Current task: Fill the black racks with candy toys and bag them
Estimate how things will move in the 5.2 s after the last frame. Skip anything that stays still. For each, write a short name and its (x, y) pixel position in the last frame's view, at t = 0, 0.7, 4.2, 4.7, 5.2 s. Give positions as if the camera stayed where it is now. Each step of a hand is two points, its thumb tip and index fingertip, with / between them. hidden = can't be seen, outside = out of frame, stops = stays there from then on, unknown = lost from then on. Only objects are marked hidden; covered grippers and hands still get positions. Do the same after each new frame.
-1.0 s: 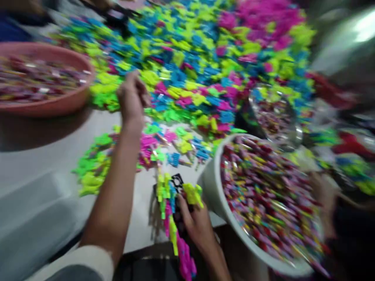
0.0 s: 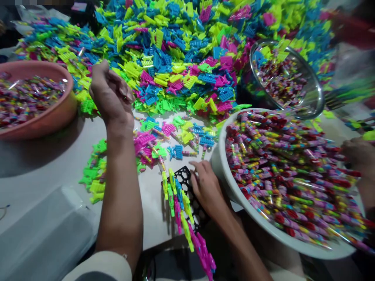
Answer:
blue candy toy gun: (175, 152) (207, 206) (169, 205) stops
yellow candy toy gun: hidden hidden (197, 227) (182, 234) (185, 240)
left hand: (101, 59)/(114, 82) (92, 60)/(106, 81) (77, 56)/(93, 77) (73, 70)/(91, 93) (73, 59)/(88, 78)
right hand: (195, 172)/(188, 164) (194, 213)/(194, 216) (183, 226)/(179, 224) (182, 234)/(176, 240) (183, 144)/(197, 132)

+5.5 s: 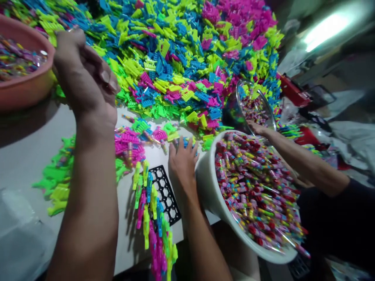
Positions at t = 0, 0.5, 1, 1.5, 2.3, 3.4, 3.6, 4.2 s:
blue candy toy gun: (187, 143) (191, 161) (195, 185) (170, 172) (158, 176) stops
blue candy toy gun: hidden (172, 152) (172, 152) (172, 152) (182, 154) (163, 186) stops
yellow candy toy gun: hidden (184, 153) (184, 153) (184, 153) hidden (183, 154) (177, 154) (182, 192)
left hand: (74, 31)/(90, 61) (78, 35)/(91, 62) (85, 41)/(97, 66) (108, 53)/(117, 76) (115, 54)/(122, 77) (113, 53)/(121, 75) (112, 50)/(123, 76) (102, 58)/(131, 73)

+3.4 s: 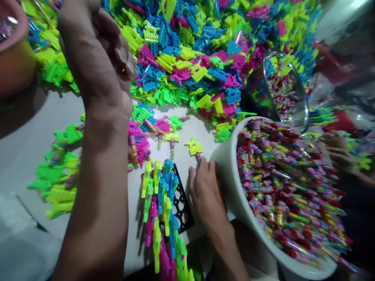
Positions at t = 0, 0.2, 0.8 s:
yellow candy toy gun: (194, 147) (187, 147) (195, 194)
left hand: outside/(104, 32) outside/(107, 32) (73, 6)/(119, 27)
right hand: (195, 168)/(198, 158) (196, 163)/(193, 162) (176, 197)/(175, 200)

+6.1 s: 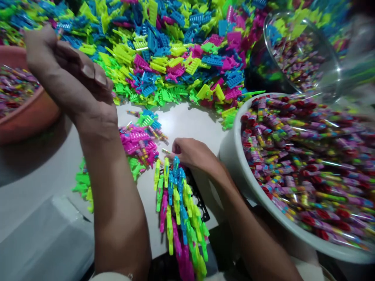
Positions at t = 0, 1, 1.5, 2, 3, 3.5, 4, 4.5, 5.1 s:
pink candy toy gun: (176, 149) (249, 246) (221, 249) (214, 251) (214, 251) (214, 251) (214, 251) (214, 251) hidden
blue candy toy gun: hidden hidden hidden hidden (208, 151) (195, 164) (192, 162) (184, 164) (181, 163)
right hand: (169, 155)/(176, 154) (222, 255)/(221, 255) (203, 241)/(198, 249) (208, 186)/(200, 175) (193, 164)/(194, 165) (184, 170)/(176, 166) (181, 167)/(174, 167) (181, 167)/(176, 169) (182, 139)/(175, 137)

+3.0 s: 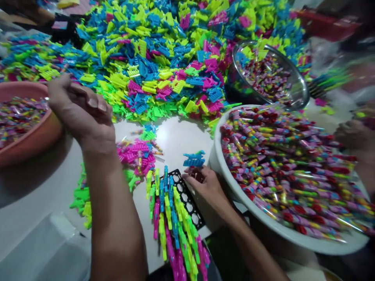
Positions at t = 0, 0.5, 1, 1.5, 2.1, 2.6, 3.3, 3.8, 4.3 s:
black rack with round holes: (182, 203) (182, 203) (182, 203) (182, 203) (182, 203) (182, 203) (182, 203) (182, 227) (193, 266)
blue candy toy gun: (194, 159) (184, 173) (181, 170) (175, 173) (145, 219) stops
green candy toy gun: (149, 135) (149, 135) (149, 135) (149, 135) (149, 135) (159, 130) (185, 177) hidden hidden
left hand: (62, 75)/(79, 97) (60, 71)/(81, 96) (63, 73)/(82, 96) (59, 72)/(80, 97) (37, 74)/(61, 103) (55, 84)/(66, 99) unknown
right hand: (183, 173)/(185, 174) (176, 179)/(169, 175) (173, 176)/(167, 176) (174, 176)/(169, 178) (172, 151)/(166, 148) (164, 144)/(167, 146) (173, 192)/(169, 190) (182, 210)/(178, 198) outside

